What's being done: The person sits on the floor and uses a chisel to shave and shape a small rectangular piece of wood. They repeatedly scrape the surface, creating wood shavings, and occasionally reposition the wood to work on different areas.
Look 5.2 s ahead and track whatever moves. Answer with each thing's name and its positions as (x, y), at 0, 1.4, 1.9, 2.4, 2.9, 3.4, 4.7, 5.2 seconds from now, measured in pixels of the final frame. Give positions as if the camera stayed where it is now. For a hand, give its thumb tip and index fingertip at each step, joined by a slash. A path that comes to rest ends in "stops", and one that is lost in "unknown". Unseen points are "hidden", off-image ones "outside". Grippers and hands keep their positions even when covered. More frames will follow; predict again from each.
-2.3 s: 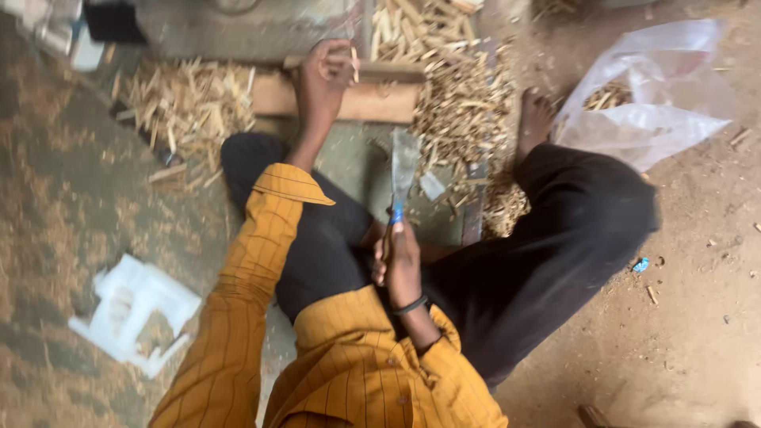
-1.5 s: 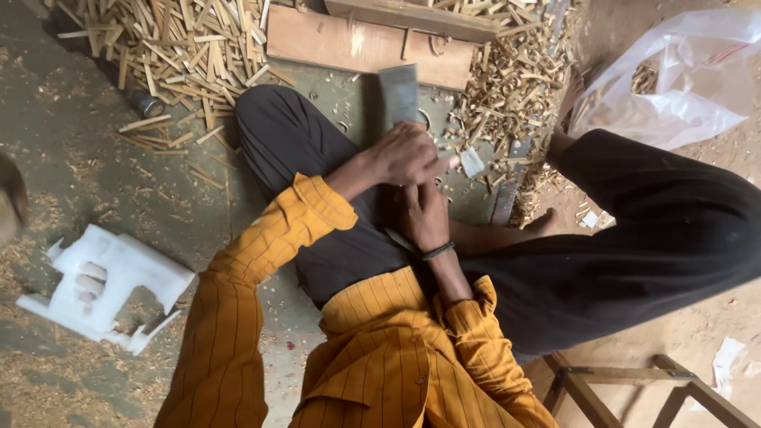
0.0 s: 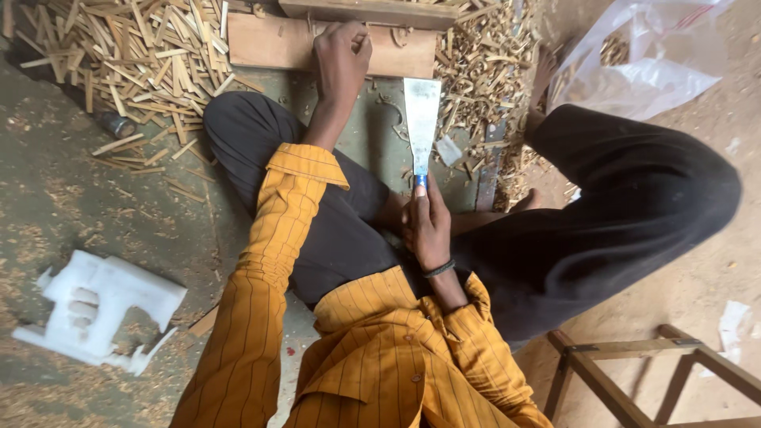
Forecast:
wide chisel with blue collar and wooden handle: (421, 170) (404, 129) (467, 174) (462, 178) (459, 186) (452, 185) (383, 144) (389, 110)
small thin wooden strip: hidden hidden hidden hidden hidden (358, 38) (380, 57) (376, 50)
left hand: (369, 34)/(365, 33) (411, 93)/(403, 97) (349, 35)/(343, 27) outside outside (362, 37)/(360, 40) (430, 188)/(396, 184) (436, 135)/(413, 136)
right hand: (421, 193)/(423, 166) (410, 150)/(395, 156) (466, 202)/(453, 177) (465, 203)/(448, 184) (463, 208)/(442, 188) (449, 206)/(437, 188) (390, 192)/(385, 204) (396, 154)/(384, 162)

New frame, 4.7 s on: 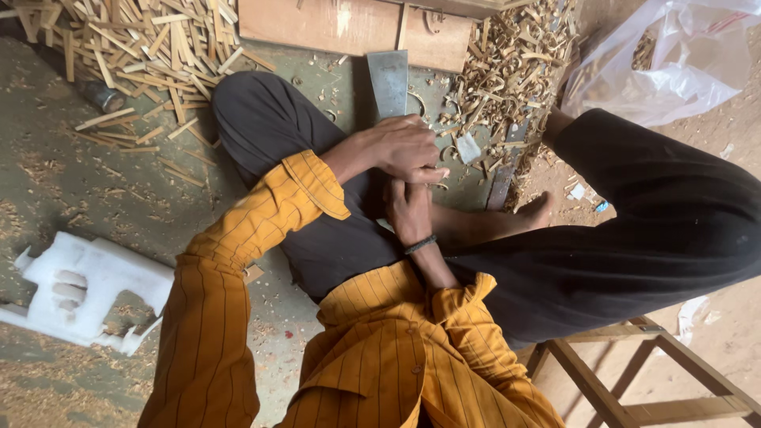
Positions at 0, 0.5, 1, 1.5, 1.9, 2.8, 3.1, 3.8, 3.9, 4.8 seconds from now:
wide chisel with blue collar and wooden handle: (395, 124) (406, 88) (436, 161) (419, 150) (389, 123) (394, 129) (389, 91) (391, 111) (391, 110) (454, 144)
small thin wooden strip: (402, 26) (398, 17) (394, 8) (394, 24) stops
left hand: (442, 177)/(405, 168) (455, 121)/(429, 120) (394, 17)/(388, 11) (396, 25)/(390, 23) (431, 163)/(397, 164) (432, 167)/(405, 175) (434, 123)/(402, 130) (427, 152)/(407, 153) (427, 148)/(403, 151) (381, 22)/(377, 18)
right hand: (398, 176)/(392, 187) (409, 136)/(394, 143) (437, 188)/(439, 158) (417, 175)/(428, 143) (394, 169)/(390, 181) (399, 180)/(397, 189) (398, 144)/(396, 153) (397, 157)/(392, 169) (398, 154)/(391, 170) (455, 164)/(450, 143)

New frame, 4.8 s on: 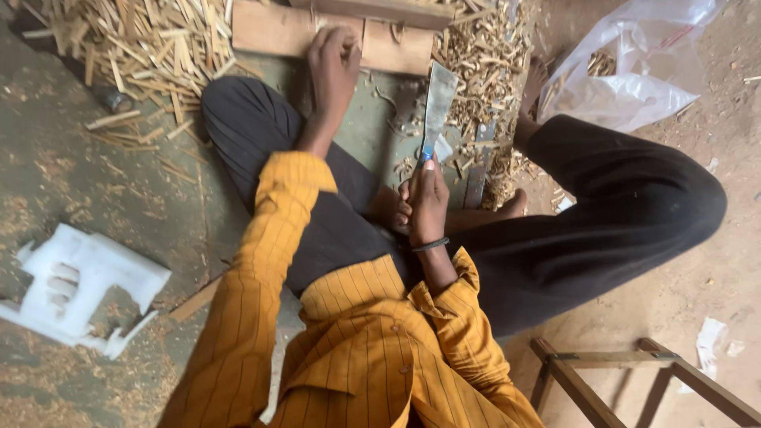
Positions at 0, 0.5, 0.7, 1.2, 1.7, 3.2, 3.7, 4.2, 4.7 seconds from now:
wide chisel with blue collar and wooden handle: (428, 146) (418, 153) (459, 167) (453, 174) (440, 182) (428, 171) (395, 161) (378, 130) (379, 95)
left hand: (360, 44)/(356, 40) (355, 44)/(350, 39) (260, 26)/(251, 14) outside outside (371, 44)/(366, 39) (418, 131)/(407, 136) (412, 169)/(383, 168) (414, 139)/(390, 130)
right hand: (429, 163)/(426, 147) (423, 177)/(424, 152) (459, 193)/(464, 160) (450, 197)/(452, 172) (438, 205)/(437, 178) (420, 193)/(431, 168) (392, 182)/(406, 161) (378, 179)/(383, 184) (377, 146)/(383, 146)

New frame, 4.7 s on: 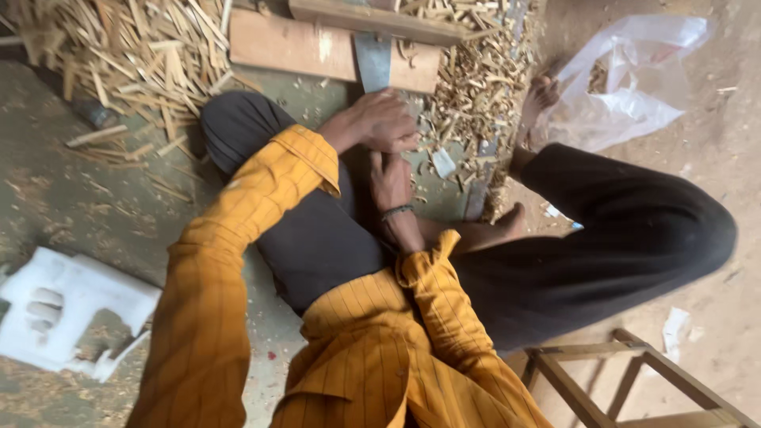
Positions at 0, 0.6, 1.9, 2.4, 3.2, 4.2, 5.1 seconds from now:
wide chisel with blue collar and wooden handle: (378, 100) (373, 136) (376, 142) (398, 124) (422, 180) (384, 151) (389, 122)
left hand: (413, 145)/(390, 136) (402, 177)/(378, 174) (407, 184)/(384, 176) (424, 151)/(411, 147) (369, 88)/(364, 78) (417, 195)/(393, 191) (409, 171)/(389, 165)
right hand: (377, 153)/(381, 151) (371, 190)/(374, 192) (374, 188)/(379, 185) (392, 174)/(402, 161) (412, 207)/(432, 173) (388, 201)/(389, 209) (387, 174)/(388, 184)

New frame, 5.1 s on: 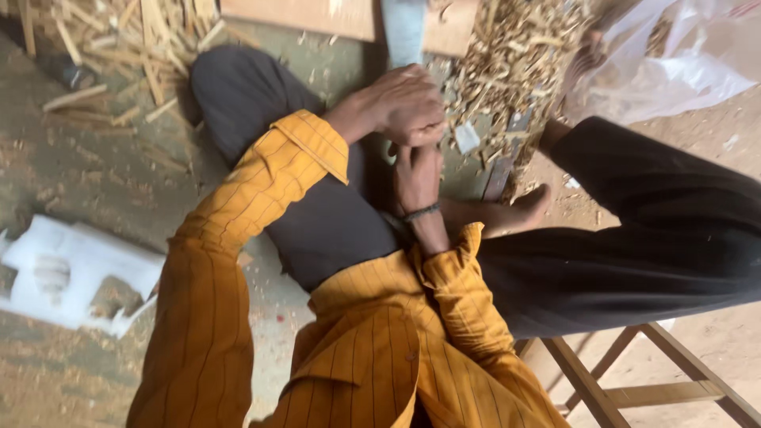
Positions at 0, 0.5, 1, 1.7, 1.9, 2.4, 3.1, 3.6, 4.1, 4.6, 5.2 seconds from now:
wide chisel with blue collar and wooden handle: (408, 78) (406, 117) (404, 107) (429, 90) (452, 156) (440, 154) (457, 153) (462, 151) (471, 156) (462, 154) (468, 156)
light reddish wooden board: (348, 15) (348, 15) (348, 15) (348, 15) (348, 15) (348, 15) (348, 15) (348, 15) (348, 15) (348, 4) (340, 31)
small thin wooden strip: (402, 9) (402, 9) (402, 9) (402, 9) (399, 5) outside outside outside outside outside (377, 9)
left hand: (426, 136)/(405, 129) (431, 168)/(406, 161) (432, 163)/(408, 153) (438, 93)/(431, 94) (391, 25)/(390, 9) outside (382, 10)/outside (369, 12)/outside (367, 35)/(345, 21) outside/(320, 5) (321, 15)/(289, 5)
right hand: (402, 141)/(402, 150) (401, 172)/(402, 190) (401, 163)/(403, 168) (424, 134)/(415, 125) (440, 177)/(451, 144) (433, 177)/(437, 145) (449, 177)/(460, 142) (453, 175)/(465, 141) stops

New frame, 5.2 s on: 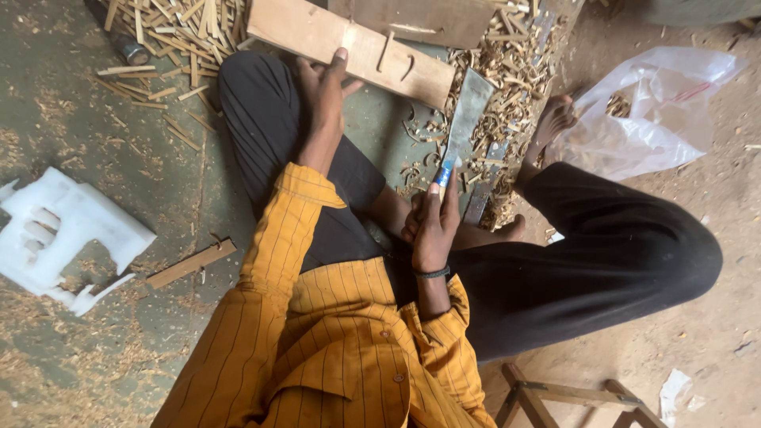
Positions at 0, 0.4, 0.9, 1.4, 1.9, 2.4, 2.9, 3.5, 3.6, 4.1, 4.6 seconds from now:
wide chisel with blue collar and wooden handle: (447, 166) (445, 171) (359, 286) (349, 263) stops
light reddish wooden board: (351, 49) (360, 74) (239, 88) (268, 106) (264, 102) (263, 100) (263, 102) (267, 96) (266, 96) (266, 102) (268, 105)
dark brown wooden plank: (410, 18) (410, 18) (410, 18) (409, 24) (420, 39) (408, 44) (410, 33) (441, 64) (409, 49) (432, 58) (506, 118)
small thin wooden strip: (385, 51) (398, 92) (282, 91) (296, 108) stops
left hand: (341, 50)/(317, 44) (352, 87)/(328, 67) (228, 101)/(217, 87) (247, 111)/(242, 97) (248, 108)/(242, 95) (250, 107)/(245, 97) (248, 106)/(242, 95) stops
right hand: (434, 187)/(453, 164) (430, 193)/(427, 189) (381, 301)/(378, 281) (423, 69)/(435, 42) (445, 45)/outside (435, 69)/(424, 25) (419, 56)/(413, 25) (461, 95)/(451, 64) (420, 75)/(411, 41) (431, 87)/(432, 54) (509, 142)/(531, 75)

